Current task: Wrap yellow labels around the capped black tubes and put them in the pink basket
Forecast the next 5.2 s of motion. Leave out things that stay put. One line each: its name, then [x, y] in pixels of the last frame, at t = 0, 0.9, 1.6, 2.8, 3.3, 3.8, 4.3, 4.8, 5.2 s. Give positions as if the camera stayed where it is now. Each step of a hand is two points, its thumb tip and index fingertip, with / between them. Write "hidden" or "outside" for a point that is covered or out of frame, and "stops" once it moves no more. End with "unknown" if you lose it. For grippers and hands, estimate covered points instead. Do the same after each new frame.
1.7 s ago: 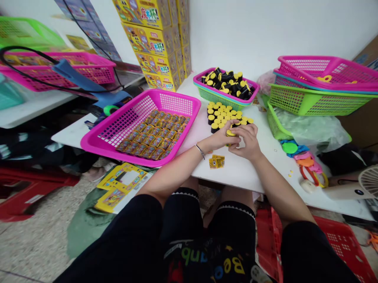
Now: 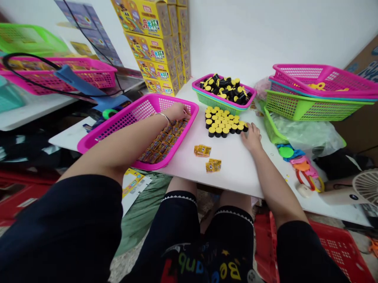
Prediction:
black tube with yellow cap: [246, 128] [250, 132] [250, 128] [247, 128] [236, 133] [234, 129] [233, 134] [232, 136] [234, 134]
yellow printed label: [212, 167] [212, 166] [241, 127] [239, 130] [231, 133] [230, 129] [232, 136] [231, 139] [232, 135]
left hand: [188, 117]/[188, 115] [212, 184]/[218, 172] [244, 131]/[238, 132] [232, 132]/[240, 121] [242, 139]/[232, 112] [240, 133]/[232, 111] [240, 140]/[243, 125] [236, 141]/[239, 118] [237, 140]/[237, 129]
right hand: [242, 133]/[246, 123] [251, 127]/[249, 125] [250, 125]/[250, 123] [245, 131]/[244, 122] [242, 135]/[233, 126] [231, 144]/[234, 125] [231, 141]/[232, 132] [229, 143]/[230, 136] [234, 138]/[234, 131]

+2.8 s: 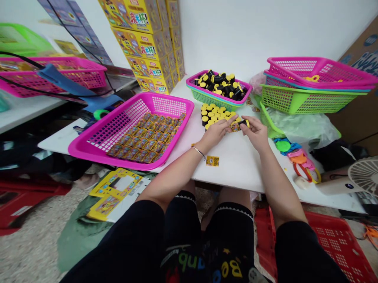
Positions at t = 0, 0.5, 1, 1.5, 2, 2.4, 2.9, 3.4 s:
black tube with yellow cap: [243, 123] [232, 129] [230, 125] [230, 130] [229, 132] [231, 130] [164, 92] hidden
yellow printed label: [235, 126] [227, 130] [226, 125] [229, 133] [228, 135] [229, 131] [163, 93] hidden
left hand: [229, 128]/[236, 116] [238, 135]/[227, 108] [236, 129]/[227, 106] [237, 136]/[239, 120] [233, 137]/[234, 113] [234, 135]/[233, 124] [173, 103]/[172, 98] [180, 115]/[177, 113]
right hand: [241, 126]/[240, 117] [238, 130]/[229, 122] [227, 140]/[230, 121] [228, 138]/[229, 128] [226, 139]/[226, 132] [230, 134]/[231, 127] [230, 130]/[237, 118] [232, 130]/[236, 120]

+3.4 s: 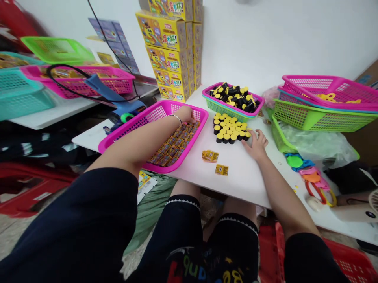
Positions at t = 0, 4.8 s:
cluster of yellow-capped black tubes: [230, 129] [238, 150]
left hand: [195, 123]/[192, 120] [247, 127]/[245, 115]

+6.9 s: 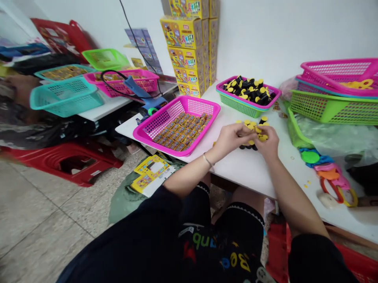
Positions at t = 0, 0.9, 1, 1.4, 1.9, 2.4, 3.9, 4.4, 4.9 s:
black tube with yellow cap: [260, 131] [266, 125] [265, 126] [268, 122] [269, 122] [262, 123] [251, 132] [249, 135] [252, 133]
yellow printed label: [248, 130] [256, 128] [255, 128] [254, 128] [257, 125] [255, 124] [249, 134] stops
left hand: [256, 136]/[249, 138] [254, 128]/[260, 123] [253, 127]/[260, 121] [257, 131]/[257, 119] [253, 124]/[254, 125] [254, 123]/[256, 122] [257, 138]/[257, 126] [255, 143]/[263, 127] [259, 139]/[255, 118]
right hand: [252, 133]/[256, 129] [273, 124]/[275, 131] [272, 124]/[274, 131] [275, 122]/[275, 127] [276, 121]/[276, 129] [265, 125]/[270, 131] [245, 139]/[250, 128] [246, 141]/[247, 133] [248, 139]/[251, 132]

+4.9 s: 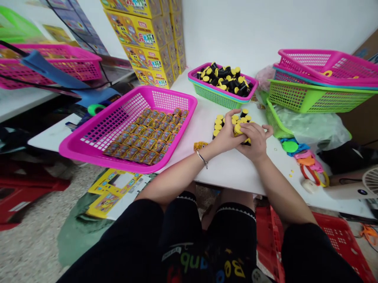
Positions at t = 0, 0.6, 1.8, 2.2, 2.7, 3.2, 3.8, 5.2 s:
left hand: [248, 137]/[241, 112] [246, 136]/[240, 114] [241, 132]/[232, 110] [244, 138]/[243, 114] [245, 139]/[241, 114] [244, 146]/[247, 119] [243, 137]/[244, 130] [183, 105]/[179, 104]
right hand: [235, 137]/[238, 129] [235, 136]/[237, 127] [229, 141]/[235, 124] [233, 140]/[234, 129] [230, 143]/[231, 134] [232, 145]/[233, 137] [239, 134]/[239, 128] [229, 145]/[228, 141]

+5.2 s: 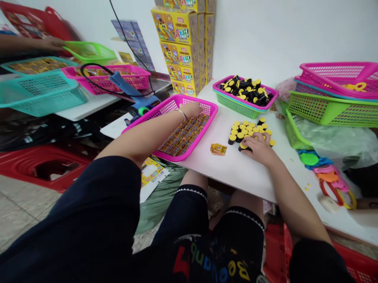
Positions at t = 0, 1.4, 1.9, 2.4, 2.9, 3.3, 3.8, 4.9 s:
black tube with yellow cap: [243, 146] [279, 126] [271, 127] [267, 129] [261, 130] [258, 133] [253, 129] [249, 132]
yellow printed label: hidden [260, 129] [259, 132] [255, 131] [252, 131] [249, 133] [248, 130] [244, 132]
left hand: [206, 111]/[202, 111] [264, 132]/[256, 139] [253, 129]/[247, 141] [249, 127]/[246, 139] [259, 137]/[258, 126] [259, 142]/[259, 137] [257, 135]/[255, 126] [258, 140]/[253, 125]
right hand: [242, 149]/[242, 146] [277, 125]/[286, 123] [283, 124]/[280, 133] [274, 126]/[275, 134] [259, 135]/[270, 134] [263, 136]/[264, 135] [252, 141]/[253, 128] [251, 141]/[253, 133]

